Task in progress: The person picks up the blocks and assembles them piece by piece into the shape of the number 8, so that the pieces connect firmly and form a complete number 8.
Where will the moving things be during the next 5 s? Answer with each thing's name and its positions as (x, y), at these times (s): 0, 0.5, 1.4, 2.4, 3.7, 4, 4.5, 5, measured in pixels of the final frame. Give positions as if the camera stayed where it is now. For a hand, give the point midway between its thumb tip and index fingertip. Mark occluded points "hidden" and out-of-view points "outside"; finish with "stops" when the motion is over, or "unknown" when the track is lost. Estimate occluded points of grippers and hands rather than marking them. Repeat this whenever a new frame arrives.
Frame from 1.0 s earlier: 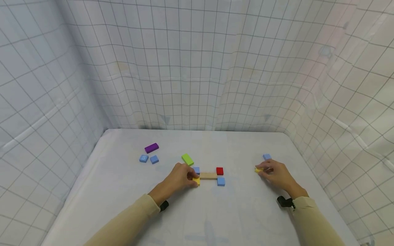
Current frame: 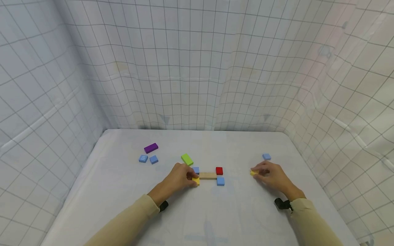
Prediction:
yellow square block: (254, 173) (250, 176) (240, 184) (231, 191) (222, 191) stops
right hand: (247, 173) (243, 176) (233, 185) (224, 193) (216, 193) stops

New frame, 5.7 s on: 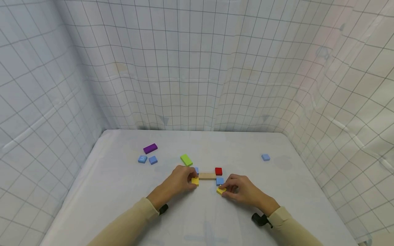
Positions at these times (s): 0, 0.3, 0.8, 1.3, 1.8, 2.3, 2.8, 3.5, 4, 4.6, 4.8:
light blue square block: (153, 160) (153, 160) (153, 160) (153, 160) (153, 160) (153, 160) (154, 162) (158, 165) (162, 168) (166, 172) (167, 174)
left hand: (191, 183) (191, 182) (178, 169) (155, 159) (148, 160) (148, 161) (149, 162) (152, 166) (156, 169) (160, 173) (162, 174)

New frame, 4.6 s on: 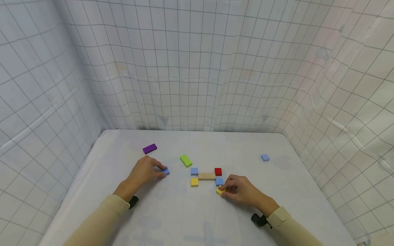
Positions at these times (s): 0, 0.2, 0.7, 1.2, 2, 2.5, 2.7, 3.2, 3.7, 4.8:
light blue square block: (166, 172) (167, 174) (170, 176) (175, 181) (184, 187) (188, 191) (189, 192) (192, 192) stops
left hand: (159, 173) (161, 174) (165, 178) (171, 182) (178, 188) (183, 192) (184, 194) (186, 194) stops

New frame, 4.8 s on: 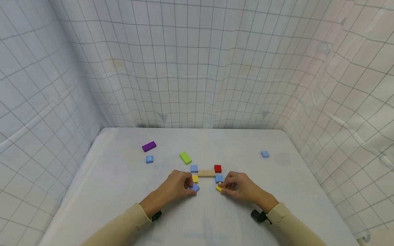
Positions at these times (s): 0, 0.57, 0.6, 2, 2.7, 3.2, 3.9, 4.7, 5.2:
lime green rectangular block: (185, 158) (185, 158) (185, 158) (185, 158) (185, 158) (184, 158) (181, 161) (177, 165) (175, 170)
left hand: (188, 191) (188, 191) (188, 191) (180, 159) (181, 159) (179, 160) (176, 161) (172, 165) (170, 170)

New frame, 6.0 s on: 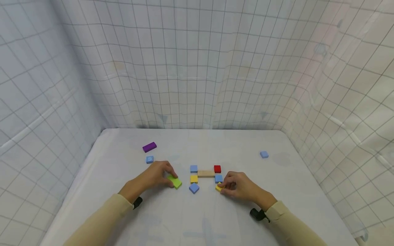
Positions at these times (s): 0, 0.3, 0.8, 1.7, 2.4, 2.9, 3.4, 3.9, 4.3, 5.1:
lime green rectangular block: (175, 181) (176, 186) (181, 190) (188, 196) (198, 198) (204, 198) (208, 197) (211, 192) (209, 190) (208, 189)
left hand: (170, 182) (172, 186) (175, 191) (182, 198) (192, 200) (199, 201) (204, 199) (205, 194) (203, 192) (202, 191)

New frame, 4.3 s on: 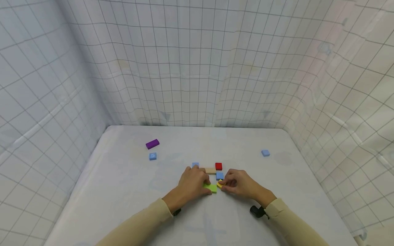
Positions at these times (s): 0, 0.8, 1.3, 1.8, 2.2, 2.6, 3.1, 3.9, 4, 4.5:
left hand: (204, 189) (204, 188) (203, 188) (199, 185) (189, 185) stops

